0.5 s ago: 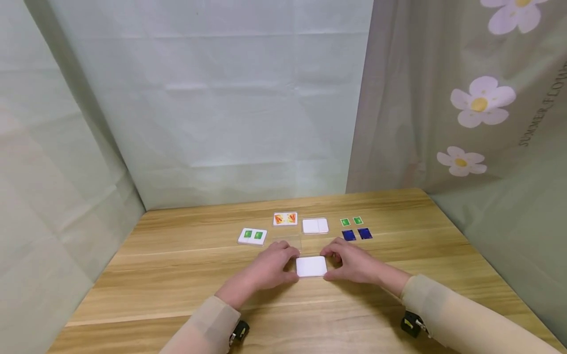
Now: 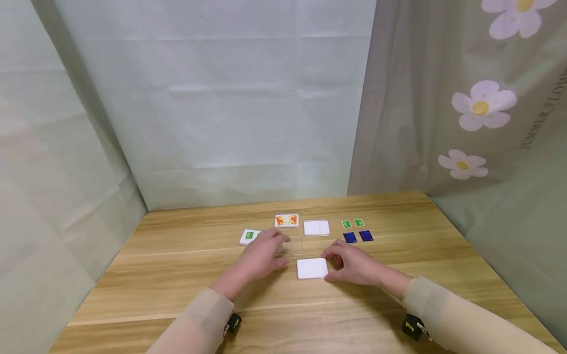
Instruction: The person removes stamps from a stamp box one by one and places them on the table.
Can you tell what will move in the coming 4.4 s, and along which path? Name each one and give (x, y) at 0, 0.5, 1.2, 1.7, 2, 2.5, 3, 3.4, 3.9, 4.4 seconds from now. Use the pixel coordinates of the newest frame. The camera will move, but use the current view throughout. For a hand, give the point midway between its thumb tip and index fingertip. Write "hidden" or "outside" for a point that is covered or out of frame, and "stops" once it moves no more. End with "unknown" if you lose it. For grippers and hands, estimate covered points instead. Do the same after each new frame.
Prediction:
clear plastic lid: (291, 245) (291, 245) (291, 245) (293, 247) (300, 252) (309, 260) (312, 265) stops
left hand: (279, 252) (275, 247) (276, 246) (276, 248) (284, 254) (292, 261) (297, 267) stops

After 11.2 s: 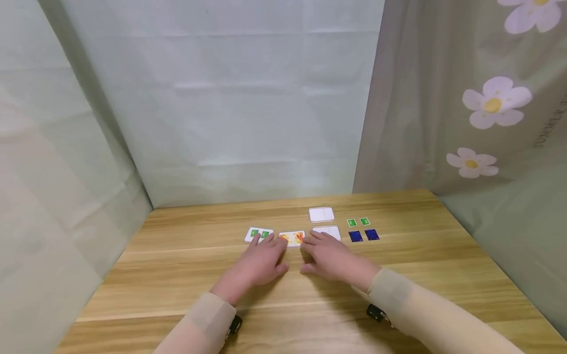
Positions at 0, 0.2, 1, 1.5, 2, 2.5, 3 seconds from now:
white stamp box base: (292, 239) (293, 244) (299, 260) stops
clear plastic lid: (292, 238) (293, 243) (299, 258) stops
orange and yellow stamp: (299, 238) (300, 243) (307, 258) stops
orange and yellow stamp: (284, 238) (285, 242) (291, 258) (294, 261) stops
left hand: (277, 256) (279, 261) (282, 278) (287, 264) stops
right hand: (291, 260) (293, 265) (301, 281) (302, 262) stops

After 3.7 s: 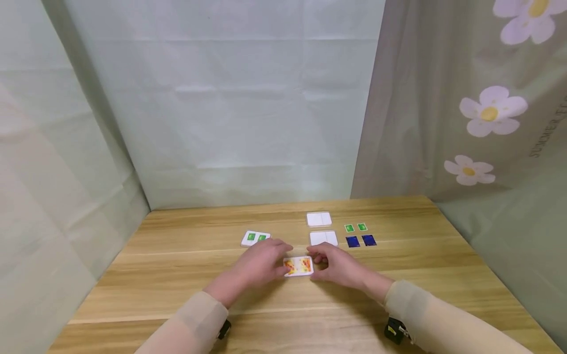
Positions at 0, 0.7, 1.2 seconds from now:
clear plastic lid: (297, 258) (293, 242) (292, 235)
left hand: (282, 261) (282, 242) (281, 235)

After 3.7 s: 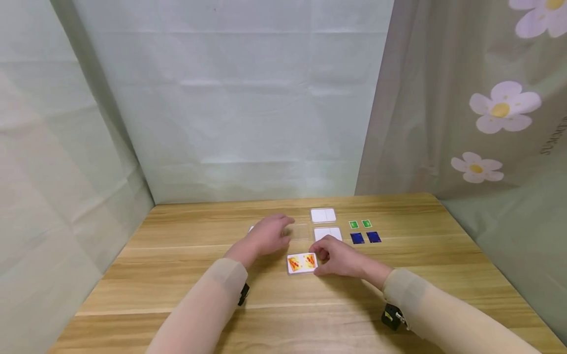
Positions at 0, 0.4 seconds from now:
left hand: (283, 230) (287, 242)

